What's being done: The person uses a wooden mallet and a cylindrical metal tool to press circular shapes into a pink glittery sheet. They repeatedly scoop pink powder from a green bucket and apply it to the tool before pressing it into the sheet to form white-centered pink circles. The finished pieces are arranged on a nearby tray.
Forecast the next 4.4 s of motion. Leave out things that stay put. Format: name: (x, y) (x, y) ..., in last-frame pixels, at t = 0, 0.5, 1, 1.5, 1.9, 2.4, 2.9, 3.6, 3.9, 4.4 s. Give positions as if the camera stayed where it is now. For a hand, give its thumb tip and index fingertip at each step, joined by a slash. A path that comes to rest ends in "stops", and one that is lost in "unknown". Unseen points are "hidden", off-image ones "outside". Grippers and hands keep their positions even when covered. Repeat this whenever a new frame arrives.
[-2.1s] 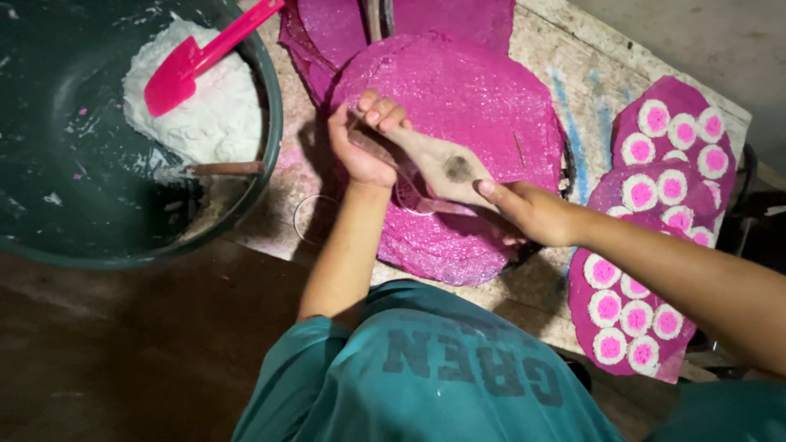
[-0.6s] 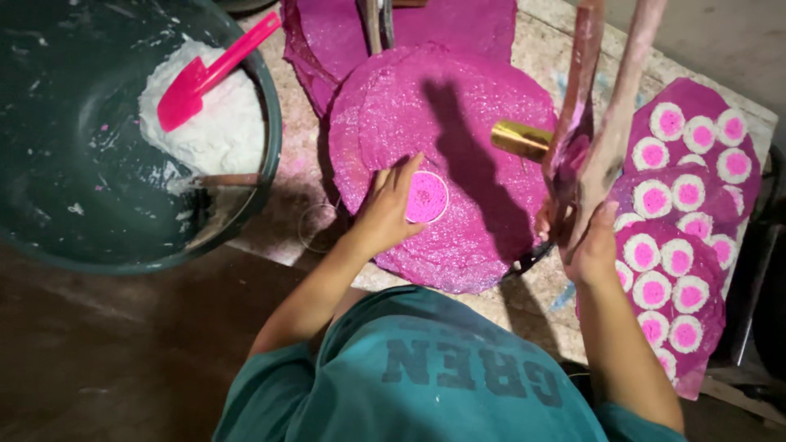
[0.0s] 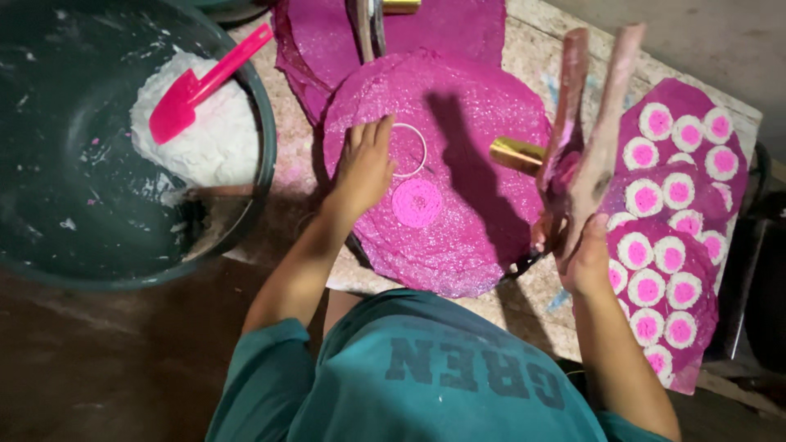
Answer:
wooden dough press with brass nozzle: (575, 169) (432, 144) (418, 136) (416, 130) (481, 86) (581, 164) (521, 237) outside (365, 349) (44, 106)
thin white ring mold: (402, 150) (393, 159) (393, 159) (393, 159) (393, 159) (404, 156) (414, 127) stops
left hand: (398, 166)/(389, 114) (327, 64)/(350, 82) (326, 73)/(338, 93) (334, 57)/(341, 77) (387, 76)/(400, 53) (398, 192)/(414, 118) (491, 283)/(541, 218) (370, 406)/(378, 390) (325, 368)/(356, 341) (81, 162)/(116, 155)
right hand: (607, 217)/(549, 209) (480, 136)/(481, 187) (454, 132)/(473, 166) (452, 131)/(465, 162) (521, 100)/(523, 128) (607, 209)/(560, 218) (533, 304)/(545, 288) outside (558, 428)/(584, 417) outside

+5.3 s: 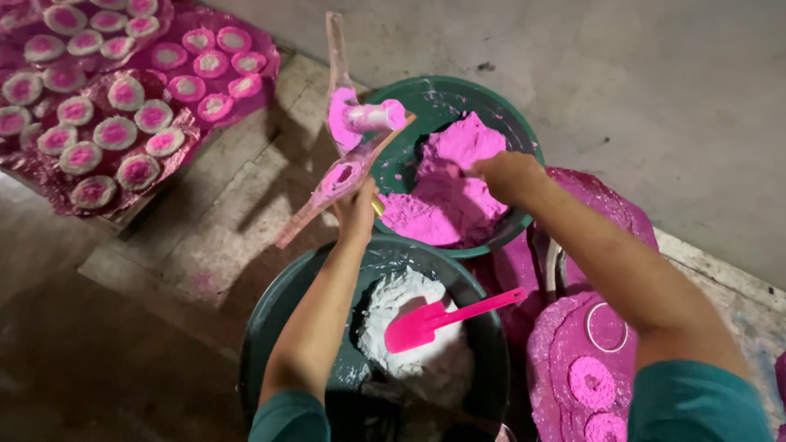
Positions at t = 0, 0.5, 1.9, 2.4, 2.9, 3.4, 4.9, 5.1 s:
wooden dough press with brass nozzle: (346, 160) (344, 158) (318, 331) (346, 312) (383, 336) (361, 335) (359, 353) (343, 355)
wooden stick with pink dough: (473, 173) (428, 204) (432, 319) (439, 290) (484, 338) (565, 374) (532, 352) (408, 304)
left hand: (368, 181)/(369, 181) (367, 175)/(366, 170) (355, 353)/(345, 331) (375, 330)/(361, 297) (402, 345)/(363, 285) (376, 375)/(378, 347) (371, 363)/(365, 333) (368, 366)/(340, 334)
right hand: (486, 178)/(474, 173) (452, 223)/(448, 222) (529, 399)/(509, 362) (485, 366)/(468, 330) (518, 397)/(501, 378) outside outside/(487, 423) (454, 420)/(440, 396)

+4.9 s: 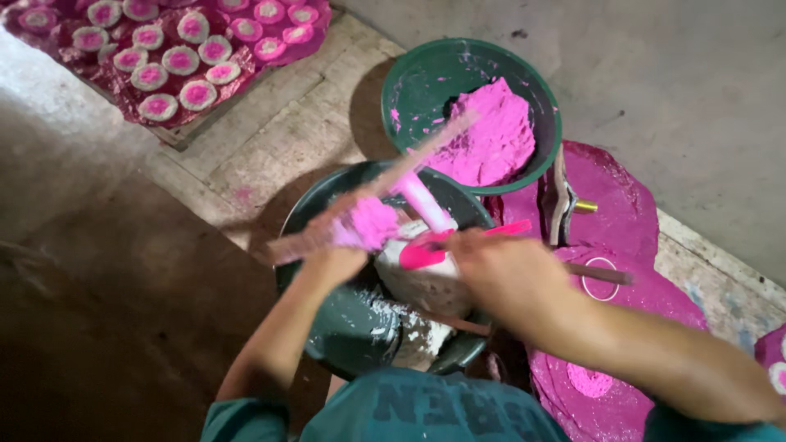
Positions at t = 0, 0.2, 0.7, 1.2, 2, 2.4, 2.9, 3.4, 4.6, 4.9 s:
wooden dough press with brass nozzle: (371, 215) (359, 200) (361, 182) (335, 144) (495, 361) (630, 379) outside outside (747, 387) (724, 358)
round tray with pink sheet: (620, 344) (620, 344) (620, 344) (620, 344) (620, 344) (620, 344) (578, 322) (668, 353) (723, 343) (723, 343)
wooden stick with pink dough: (516, 258) (415, 203) (422, 217) (516, 124) (499, 151) stops
left hand: (380, 224)/(378, 200) (378, 215)/(360, 181) (373, 202)/(358, 168) (348, 186)/(347, 179) (502, 373)/(523, 349) (579, 388)/(601, 361) (538, 260)/(538, 254) (592, 384)/(560, 340) (704, 302)/(724, 292) (651, 269)/(666, 263)
right hand: (474, 263)/(466, 251) (441, 233)/(432, 202) (433, 238)/(427, 217) (508, 131)/(516, 104) (545, 405)/(546, 389) outside/(624, 413) outside outside outside/(726, 431) (784, 386)/(723, 399)

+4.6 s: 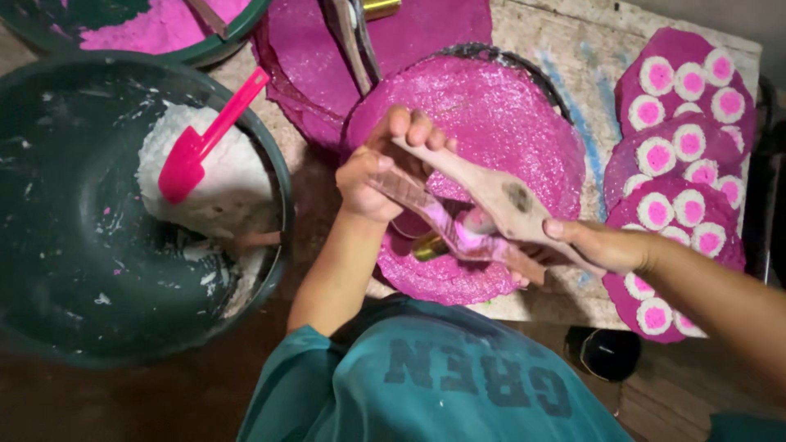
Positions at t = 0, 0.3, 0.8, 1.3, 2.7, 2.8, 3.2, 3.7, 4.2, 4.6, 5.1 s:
wooden dough press with brass nozzle: (479, 219) (463, 194) (448, 188) (420, 182) (571, 199) (553, 194) (444, 152) (425, 149) (399, 137) (484, 130) (621, 201)
thin white ring mold: (411, 217) (411, 217) (411, 217) (411, 217) (410, 157) (409, 162) (395, 172) (395, 172) (395, 172) (395, 172) (408, 161)
left hand: (381, 161)/(397, 139) (352, 131)/(364, 116) (348, 131)/(361, 127) (314, 107)/(332, 114) (423, 172)/(411, 117) (429, 163)/(413, 115) (321, 60)/(360, 78) (317, 89)/(336, 102) (286, 68)/(308, 86) (370, 99)/(390, 92) (426, 187)/(391, 120)
right hand: (549, 221)/(508, 245) (521, 195)/(498, 219) (498, 198)/(500, 242) (464, 199)/(471, 234) (621, 252)/(552, 223) (591, 235)/(530, 229) (492, 161)/(489, 206) (458, 164)/(469, 183) (430, 161)/(438, 163) (525, 153)/(525, 177) (642, 252)/(581, 237)

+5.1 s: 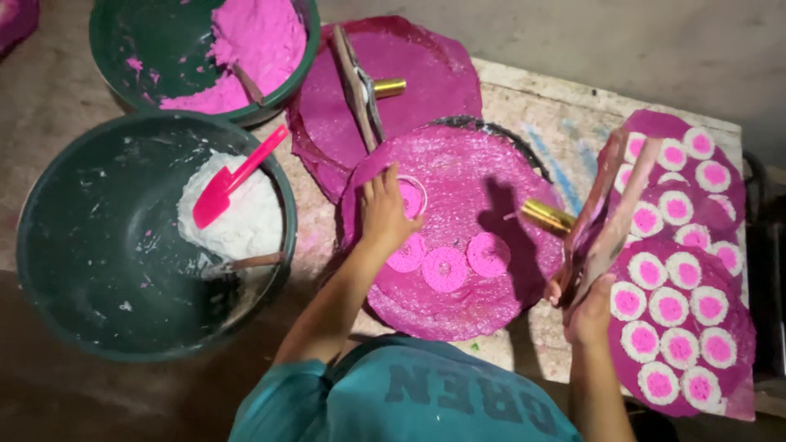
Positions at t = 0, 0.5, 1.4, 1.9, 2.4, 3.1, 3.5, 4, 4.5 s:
wooden dough press with brass nozzle: (596, 233) (528, 284) (149, 334) (16, 132) (38, 143) (61, 151) (5, 132) (50, 126) (68, 152)
thin white ring mold: (407, 196) (423, 167) stops
wooden stick with pink dough: (247, 83) (247, 83) (247, 83) (223, 84) (218, 125) (134, 130) (194, 156) (232, 169) (277, 169)
left hand: (422, 221)/(393, 162) (536, 321)/(540, 311) (183, 370)/(209, 356) (64, 173)/(67, 166) (62, 146)/(31, 118) (100, 169)/(62, 133) (34, 150)/outside (92, 149)/(54, 113) (71, 162)/(17, 113)
right hand: (617, 278)/(565, 269) (555, 355)/(578, 314) (294, 247)/(295, 237) (221, 86)/(231, 74) (176, 120)/(163, 104) (123, 184)/(22, 142) (141, 201)/(96, 164) (156, 195)/(147, 173) (163, 182)/(164, 168)

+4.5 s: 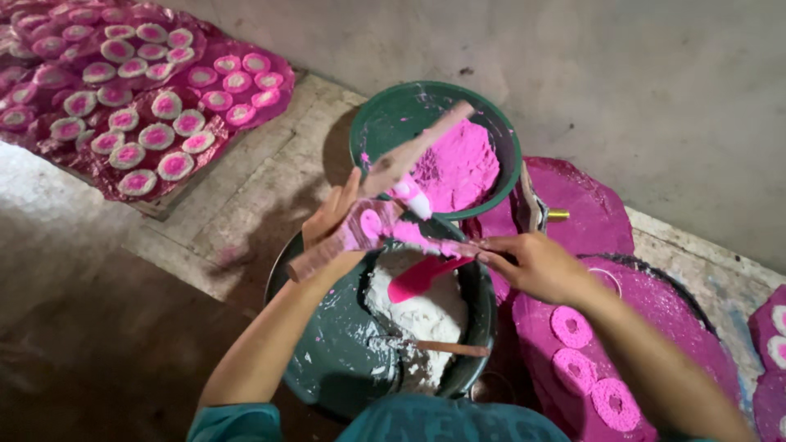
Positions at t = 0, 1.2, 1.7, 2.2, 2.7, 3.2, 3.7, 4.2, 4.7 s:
wooden dough press with brass nozzle: (375, 211) (488, 287) (561, 384) (780, 402) outside outside (761, 414) (683, 367) (643, 327)
thin white ring mold: (601, 284) (601, 284) (601, 284) (601, 284) (601, 284) (614, 321) (609, 336) stops
round tray with pink sheet: (624, 354) (624, 354) (624, 354) (624, 354) (623, 344) (661, 333) stops
wooden stick with pink dough: (452, 248) (449, 141) (449, 141) (449, 141) (449, 141) hidden hidden hidden hidden
left hand: (375, 219)/(355, 178) (473, 330)/(484, 277) (545, 405)/(551, 387) (671, 325)/(669, 280) (537, 290)/(532, 281) (595, 367)/(594, 330) (602, 368)/(607, 352) (622, 269)/(651, 272) (554, 249)/(573, 254)
right hand: (478, 256)/(466, 243) (626, 255)/(599, 182) (613, 428)/(620, 389) outside/(735, 414) outside outside/(749, 428) outside/(724, 436) (739, 391)/(688, 411) (689, 343)/(676, 390)

